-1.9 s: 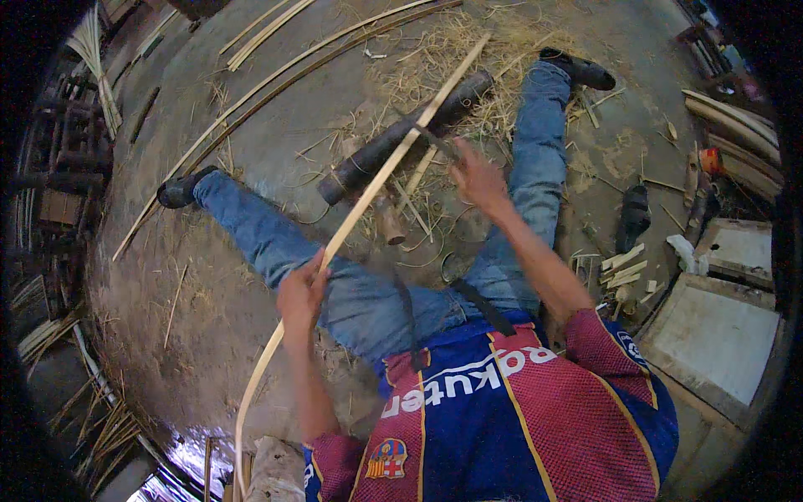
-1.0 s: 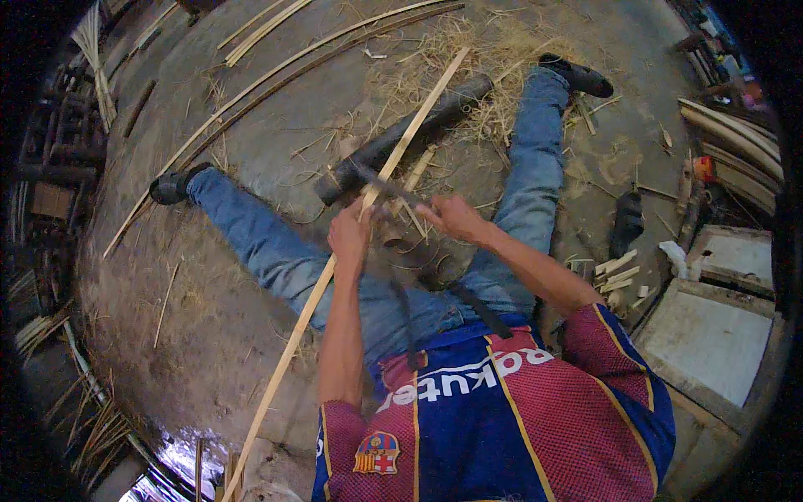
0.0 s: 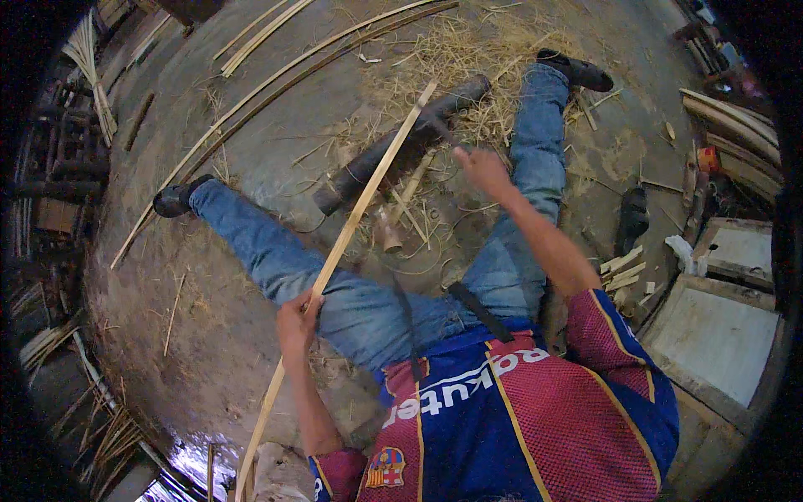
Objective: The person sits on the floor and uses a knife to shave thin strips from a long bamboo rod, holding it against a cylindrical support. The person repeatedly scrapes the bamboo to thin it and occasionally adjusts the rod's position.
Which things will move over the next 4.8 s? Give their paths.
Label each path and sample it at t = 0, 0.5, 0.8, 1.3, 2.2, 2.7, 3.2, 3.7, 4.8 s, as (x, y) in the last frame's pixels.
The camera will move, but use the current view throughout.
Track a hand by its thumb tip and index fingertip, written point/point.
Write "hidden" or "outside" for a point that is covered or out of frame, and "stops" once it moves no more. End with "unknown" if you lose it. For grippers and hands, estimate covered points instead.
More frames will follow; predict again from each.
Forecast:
long flat bamboo strip: (321, 281) (330, 273) (326, 277) (328, 271) (329, 273) (333, 270) (334, 270) (334, 263) (342, 261)
steel-bladed knife: (444, 132) (418, 152) (394, 194) (443, 129) (428, 145) (437, 133) (445, 124) (440, 129) (485, 124)
left hand: (324, 298)/(312, 290) (368, 213)/(354, 207) (352, 232)/(349, 230) (351, 240)/(344, 238) (350, 247)/(342, 250) (354, 246)/(343, 252) (357, 245)/(349, 250) (345, 258)/(334, 252) (361, 236)/(358, 238)
right hand: (455, 154)/(472, 167) (425, 176)/(444, 190) (420, 210)/(442, 220) (449, 153)/(469, 172) (447, 162)/(469, 173) (449, 155)/(467, 164) (456, 145)/(476, 158) (450, 148)/(470, 162) (477, 137)/(488, 155)

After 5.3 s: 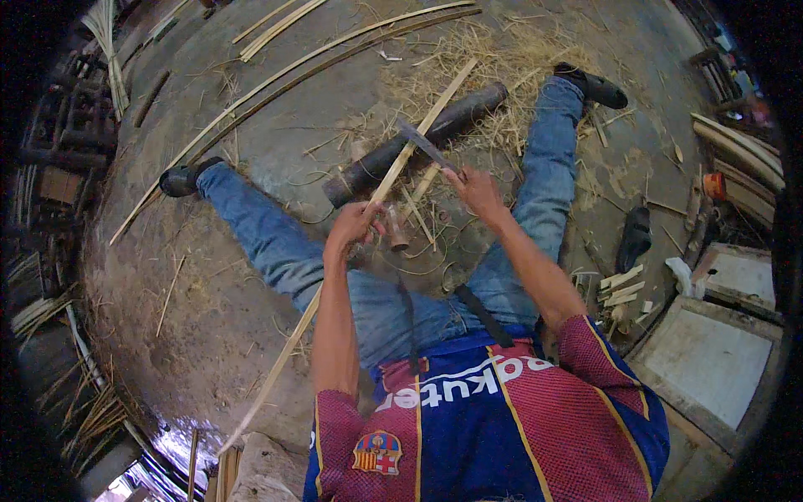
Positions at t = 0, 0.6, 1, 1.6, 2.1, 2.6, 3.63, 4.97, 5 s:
long flat bamboo strip: (355, 237) (357, 238) (358, 233) (361, 229) (363, 219) (366, 217) (368, 216) (374, 221) (373, 222)
steel-bladed knife: (430, 151) (379, 229) (388, 214) (413, 174) (444, 139) (425, 164) (456, 140) (471, 156) (470, 155)
left hand: (377, 202)/(382, 217) (355, 237)/(354, 248) (358, 231)/(358, 244) (358, 235)/(355, 250) (357, 231)/(356, 235) (362, 227)/(360, 220) (363, 231)/(354, 224) (372, 237)/(364, 229) (372, 236)/(365, 228)
right hand: (447, 175)/(465, 183) (399, 241)/(417, 240) (416, 218)/(432, 219) (428, 204)/(448, 203) (460, 154)/(476, 168) (434, 192)/(451, 200) (467, 159)/(472, 178) (466, 180)/(474, 166) (470, 177)/(479, 160)

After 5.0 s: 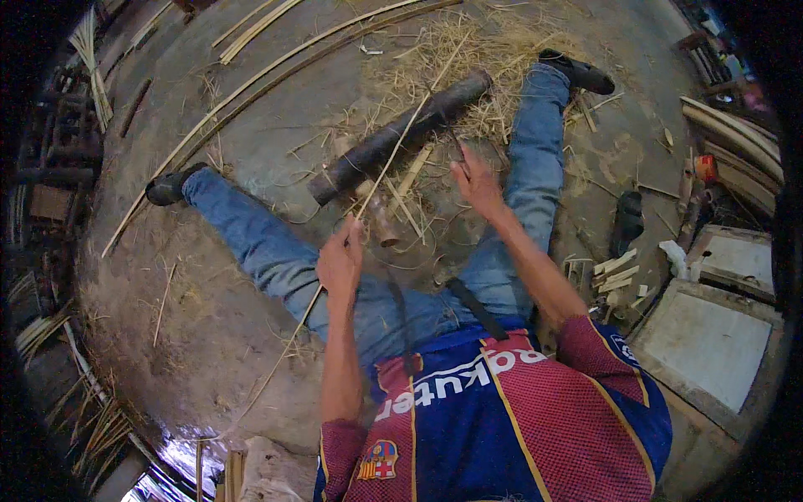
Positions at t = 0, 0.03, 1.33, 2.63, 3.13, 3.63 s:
long flat bamboo strip: (360, 213) (359, 214) (348, 224) (316, 272) (322, 264) (328, 267)
steel-bladed knife: (455, 142) (455, 141) (430, 132) (422, 143) (468, 112) (464, 108)
left hand: (359, 229)/(351, 222) (359, 228)/(351, 221) (353, 222)/(345, 218) (285, 337)/(278, 330) (274, 346)/(266, 338) (276, 345)/(272, 338)
right hand: (451, 166)/(459, 152) (455, 164)/(464, 146) (452, 154)/(461, 156) (445, 158)/(465, 164) (453, 131)/(457, 141) (439, 137)/(442, 145)

